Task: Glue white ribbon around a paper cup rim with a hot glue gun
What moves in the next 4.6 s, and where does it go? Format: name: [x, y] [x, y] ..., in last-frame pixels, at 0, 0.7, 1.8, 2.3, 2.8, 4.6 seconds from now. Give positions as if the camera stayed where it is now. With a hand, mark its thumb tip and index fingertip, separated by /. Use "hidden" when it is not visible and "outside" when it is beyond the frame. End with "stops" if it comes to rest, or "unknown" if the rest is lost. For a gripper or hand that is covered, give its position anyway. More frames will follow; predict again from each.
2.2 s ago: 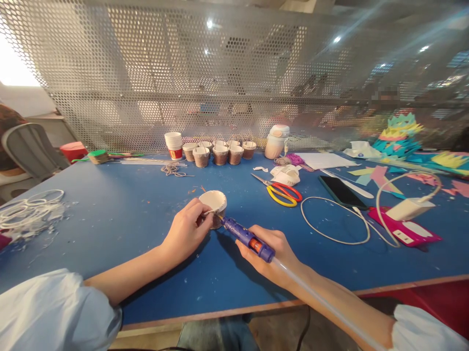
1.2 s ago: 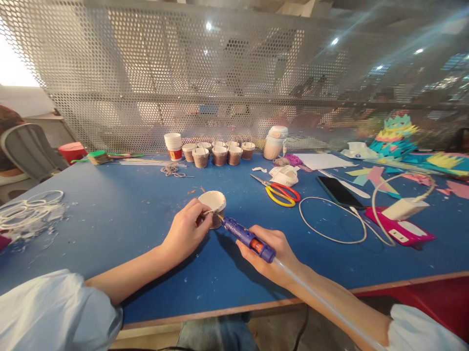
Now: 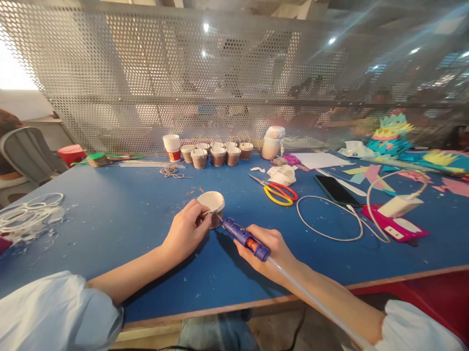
twine-wrapped paper cup: [212, 208] [209, 206] [206, 206] [206, 206] [206, 207] [212, 167]
purple hot glue gun: [245, 239] [255, 227] [261, 212] [257, 210] [242, 180] [240, 186]
left hand: [209, 213]/[210, 219] [206, 213]/[208, 217] [190, 200]/[188, 185] [171, 188]/[176, 190] [194, 221]/[198, 194] [216, 178]/[210, 167]
right hand: [240, 242]/[248, 249] [246, 229]/[255, 239] [249, 216]/[254, 224] [247, 210]/[250, 219] [236, 181]/[235, 187] [236, 191]/[237, 194]

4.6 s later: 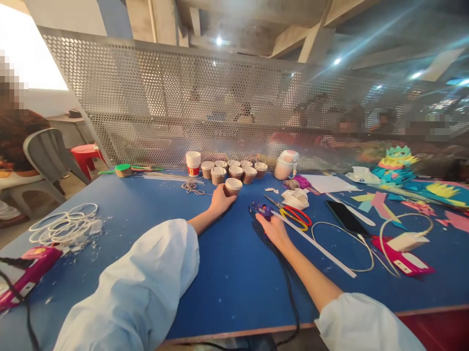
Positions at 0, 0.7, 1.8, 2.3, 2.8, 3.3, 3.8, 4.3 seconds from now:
left hand: [235, 198]/[229, 187] [205, 212]/[211, 206] [174, 188]/[175, 187] [164, 176]/[164, 175] [181, 179]/[179, 175] [179, 182]/[178, 178] [177, 181]/[177, 177] [171, 172]/[172, 174]
right hand: [257, 215]/[256, 217] [257, 215]/[256, 216] [265, 217]/[271, 221] [240, 260]/[246, 262] [228, 258]/[228, 264] [228, 256]/[228, 262] unknown

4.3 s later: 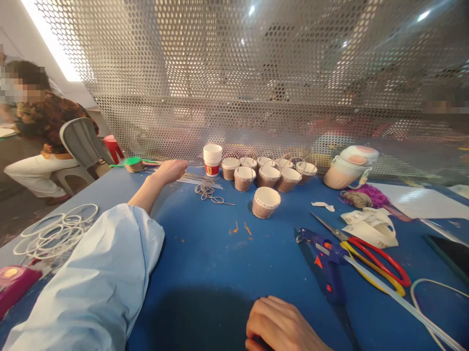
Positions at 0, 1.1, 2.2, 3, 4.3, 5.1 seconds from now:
thin silver wire: [183, 166] [184, 140] [189, 155] [217, 329] [196, 305] [208, 307]
left hand: [183, 169]/[185, 172] [191, 142]/[189, 145] [190, 157]/[192, 160] outside [240, 347]/outside [239, 334]/[246, 330]
right hand: [254, 328]/[254, 344] [250, 332]/[250, 341] [247, 335]/[249, 344] outside [364, 346]/[351, 336] [382, 284]/[370, 275]

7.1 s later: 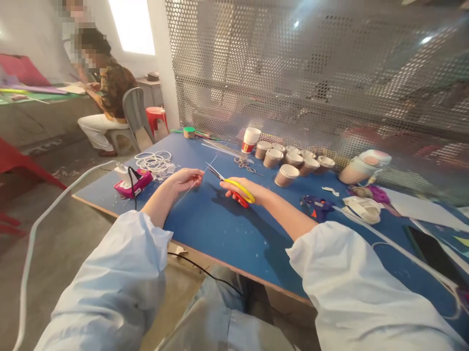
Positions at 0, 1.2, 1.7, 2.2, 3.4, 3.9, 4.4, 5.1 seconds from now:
red and yellow scissors: [234, 188] [215, 176] [214, 174] [212, 174] [207, 187] [223, 190] [281, 211] [283, 220]
thin silver wire: [197, 179] [188, 179] [188, 177] [186, 178] [184, 187] [185, 190] hidden hidden
left hand: [201, 164]/[205, 167] [194, 166]/[197, 169] [190, 164]/[195, 167] [190, 165]/[194, 168] [191, 164]/[189, 165] [191, 167]/[188, 166] unknown
right hand: [218, 183]/[222, 187] [196, 175]/[204, 179] [193, 175]/[203, 178] [192, 174]/[205, 178] [204, 186]/[206, 181] [222, 191]/[223, 187] [278, 210]/[280, 205] [280, 218]/[282, 211]

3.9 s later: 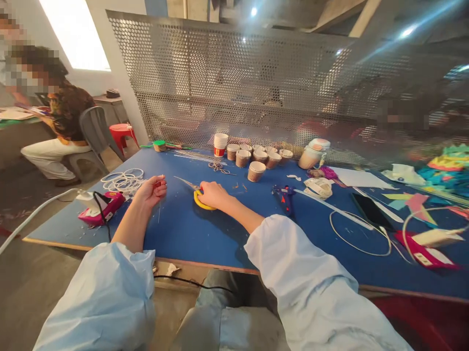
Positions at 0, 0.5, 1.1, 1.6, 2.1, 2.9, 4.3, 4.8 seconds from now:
red and yellow scissors: [201, 196] [254, 204] [255, 211] [270, 235] [329, 226] [304, 204] [309, 206] [309, 206]
thin silver wire: [160, 203] hidden hidden [190, 186] hidden hidden [233, 212] [233, 212]
long jute twine: [218, 168] [218, 168] [218, 168] [218, 168] [218, 168] [221, 170] [239, 179] [238, 190]
right hand: [199, 196]/[201, 193] [253, 204]/[254, 198] [256, 210]/[257, 204] [272, 233]/[267, 221] [323, 219]/[326, 217] [312, 198]/[311, 199] [251, 191]/[259, 163] [246, 183]/[248, 187]

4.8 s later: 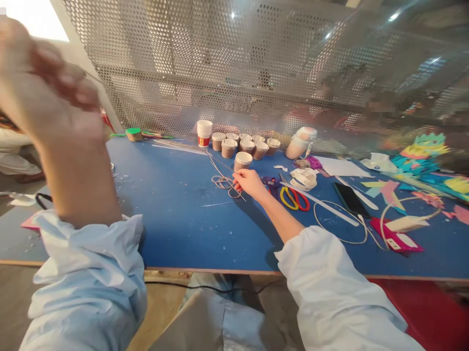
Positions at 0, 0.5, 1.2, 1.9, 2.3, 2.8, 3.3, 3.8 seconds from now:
long jute twine: [224, 183] [223, 185] [225, 212] stops
twine-wrapped wire piece: [215, 166] [215, 166] [215, 166] [221, 176] [221, 176] [222, 178] [185, 153] hidden
right hand: [232, 176]/[233, 180] [237, 172]/[235, 174] [233, 232]/[228, 235] [232, 234]/[233, 236] stops

